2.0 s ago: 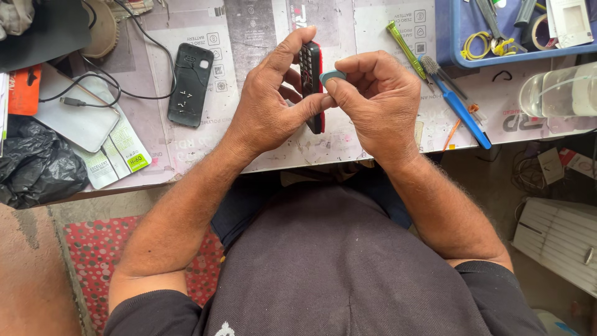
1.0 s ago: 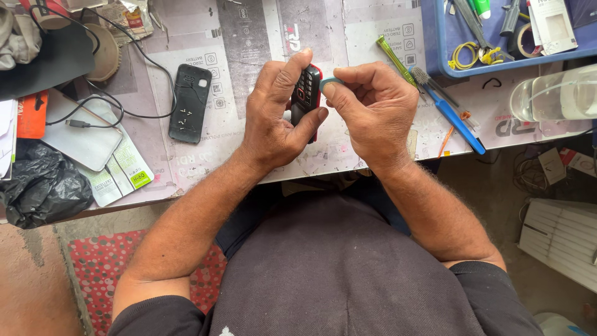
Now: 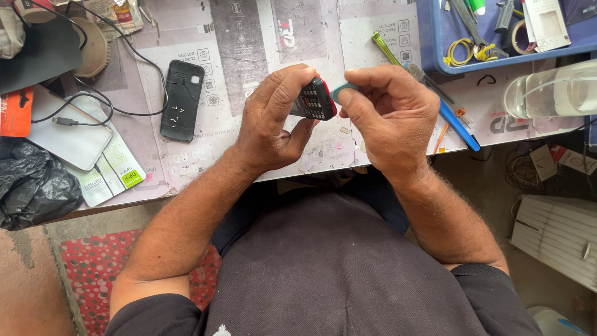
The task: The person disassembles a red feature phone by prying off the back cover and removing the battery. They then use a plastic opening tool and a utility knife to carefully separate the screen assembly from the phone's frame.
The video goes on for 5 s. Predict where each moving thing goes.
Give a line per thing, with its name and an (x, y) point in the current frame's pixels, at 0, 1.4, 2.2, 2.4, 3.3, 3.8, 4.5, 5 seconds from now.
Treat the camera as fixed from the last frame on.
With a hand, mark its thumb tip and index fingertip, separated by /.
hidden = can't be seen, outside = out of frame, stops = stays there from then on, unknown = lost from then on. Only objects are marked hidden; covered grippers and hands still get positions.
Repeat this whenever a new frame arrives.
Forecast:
red feature phone body: (319, 97) (268, 70) (267, 69) (277, 73) (300, 83) (317, 98) (309, 84) (304, 89)
black phone front cover with keypad: (312, 100) (263, 74) (263, 72) (271, 75) (291, 83) (309, 99) (305, 86) (302, 89)
blue plastic opening pick: (342, 91) (309, 102) (314, 102) (308, 113) (335, 83) (335, 93) (339, 93) (333, 102)
left hand: (321, 115)/(313, 76) (266, 66)/(244, 38) (250, 53)/(253, 40) (271, 65)/(258, 34) (306, 105)/(288, 42) (311, 101)/(320, 77) (304, 103)/(318, 72) (299, 127)/(309, 64)
right hand: (342, 94)/(348, 77) (309, 105)/(315, 91) (294, 112)/(304, 89) (301, 94)/(298, 105) (341, 85)/(327, 71) (335, 92)/(339, 78) (343, 89)/(342, 81) (336, 97)/(334, 90)

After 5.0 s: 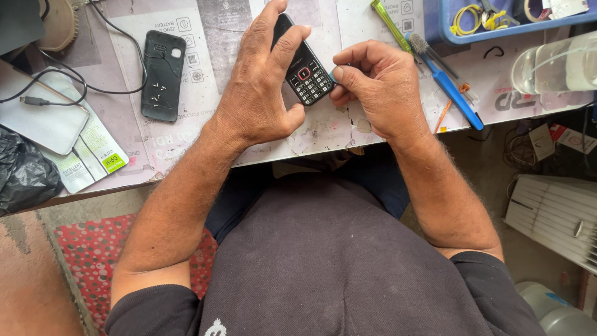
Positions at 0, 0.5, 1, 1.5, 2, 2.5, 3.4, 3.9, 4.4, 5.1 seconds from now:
red feature phone body: (301, 62) (298, 67) (303, 71) (313, 84) (319, 89) (322, 83) (311, 66) (312, 64) (318, 63) (308, 60)
black phone front cover with keypad: (299, 62) (296, 67) (298, 72) (308, 85) (314, 90) (316, 84) (303, 67) (303, 65) (297, 62) (202, 9)
blue plastic opening pick: (334, 75) (324, 76) (328, 87) (323, 86) (319, 69) (326, 39) (362, 48) stops
left hand: (297, 104)/(306, 31) (307, 111)/(301, 29) (318, 110)/(296, 40) (326, 118)/(307, 59) (319, 118)/(314, 62) (320, 122)/(320, 51) (315, 115)/(305, 31) (318, 118)/(310, 37) (313, 115)/(297, 27) (132, 7)/outside
right hand: (336, 69)/(334, 62) (325, 71)/(327, 61) (331, 92)/(332, 75) (330, 86)/(334, 72) (331, 66)/(333, 53) (342, 22)/(343, 16) (331, 63)/(294, 52) (332, 60)/(297, 52) (332, 55)/(298, 48) (334, 58)/(299, 45)

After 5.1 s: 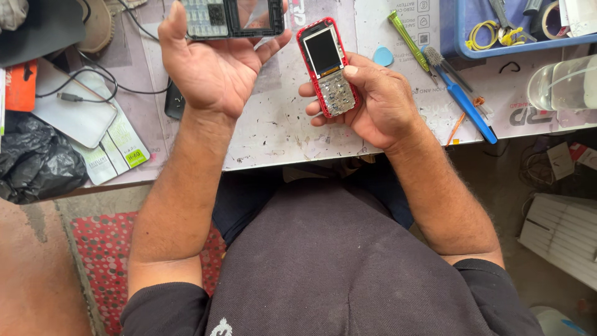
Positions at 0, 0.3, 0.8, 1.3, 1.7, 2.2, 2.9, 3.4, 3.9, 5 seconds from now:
red feature phone body: (326, 68) (324, 71) (315, 86) (302, 89) (303, 92) (306, 92) (305, 92) (309, 91) stops
black phone front cover with keypad: (229, 17) (234, 20) (185, 84) (225, 120) (223, 101) (218, 84) (220, 102) (189, 74) (174, 84) (174, 84)
left hand: (167, 13)/outside (191, 9)/outside (173, 94)/(159, 68) (220, 121)/(211, 126) (220, 107)/(201, 112) (245, 106)/(225, 90) (236, 114)/(217, 100) (208, 93)/(187, 84) (185, 79)/(158, 67) unknown
right hand: (352, 67)/(319, 54) (346, 69)/(316, 62) (336, 84)/(312, 79) (312, 98)/(305, 84) (312, 100)/(307, 87) (316, 98)/(309, 86) (315, 100)/(309, 86) (319, 99)/(313, 86) (322, 92)/(314, 81) (316, 91)/(308, 78)

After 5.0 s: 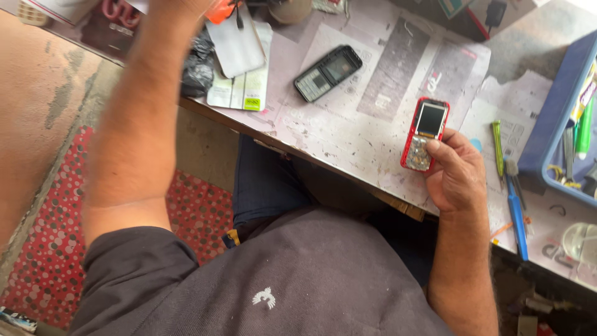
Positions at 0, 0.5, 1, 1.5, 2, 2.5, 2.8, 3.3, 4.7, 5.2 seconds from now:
red feature phone body: (425, 133) (424, 135) (426, 136) (426, 136) (426, 140) (411, 147) (418, 137) (423, 140) (412, 142) (417, 138)
black phone front cover with keypad: (327, 73) (327, 73) (327, 73) (329, 60) (310, 78) stops
right hand: (431, 140)/(428, 128) (428, 137)/(424, 124) (434, 145)/(431, 133) (434, 146)/(430, 133) (435, 148)/(429, 137) (417, 148)/(422, 130) (430, 142)/(432, 126) (412, 181)/(436, 152) (414, 149)/(438, 126) (422, 156)/(437, 158)

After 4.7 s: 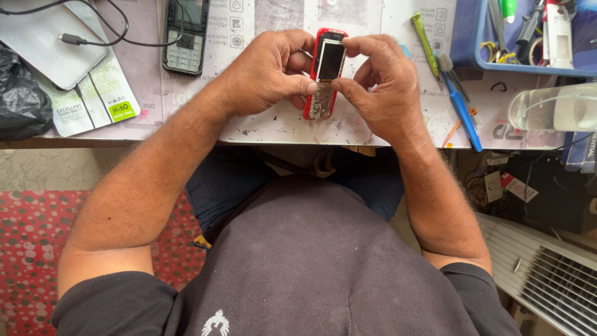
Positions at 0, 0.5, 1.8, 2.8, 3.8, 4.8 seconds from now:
red feature phone body: (325, 75) (327, 69) (327, 64) (326, 57) (327, 64) (329, 73)
left hand: (316, 87)/(328, 52) (315, 82)/(329, 48) (312, 76)/(328, 36) (309, 69)/(327, 29) (310, 77)/(331, 36) (309, 81)/(331, 46)
right hand: (330, 82)/(343, 46) (340, 87)/(355, 85) (339, 97)/(347, 92) (339, 98)/(347, 89) (338, 94)/(352, 85) (338, 80)/(363, 39)

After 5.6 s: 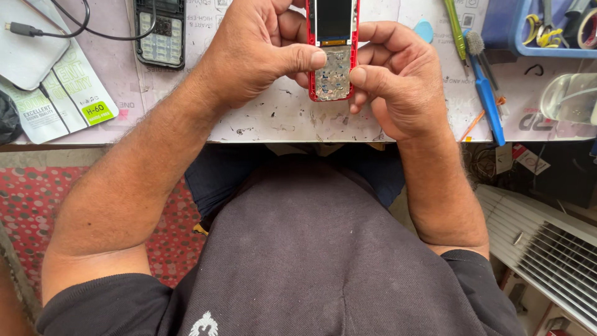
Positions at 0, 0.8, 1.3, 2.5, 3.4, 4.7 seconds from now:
red feature phone body: (333, 43) (335, 44) (323, 41) (310, 30) (322, 7) (331, 6)
blue toothbrush: (486, 91) (486, 91) (486, 91) (468, 97) (398, 73) (363, 74)
left hand: (324, 57)/(329, 15) (321, 46)/(326, 43) (320, 54)/(332, 7) outside outside outside
right hand: (355, 70)/(351, 33) (358, 67)/(354, 46) (355, 68)/(358, 39) (491, 95)/(496, 90) (393, 92)/(404, 53) (369, 84)/(376, 54)

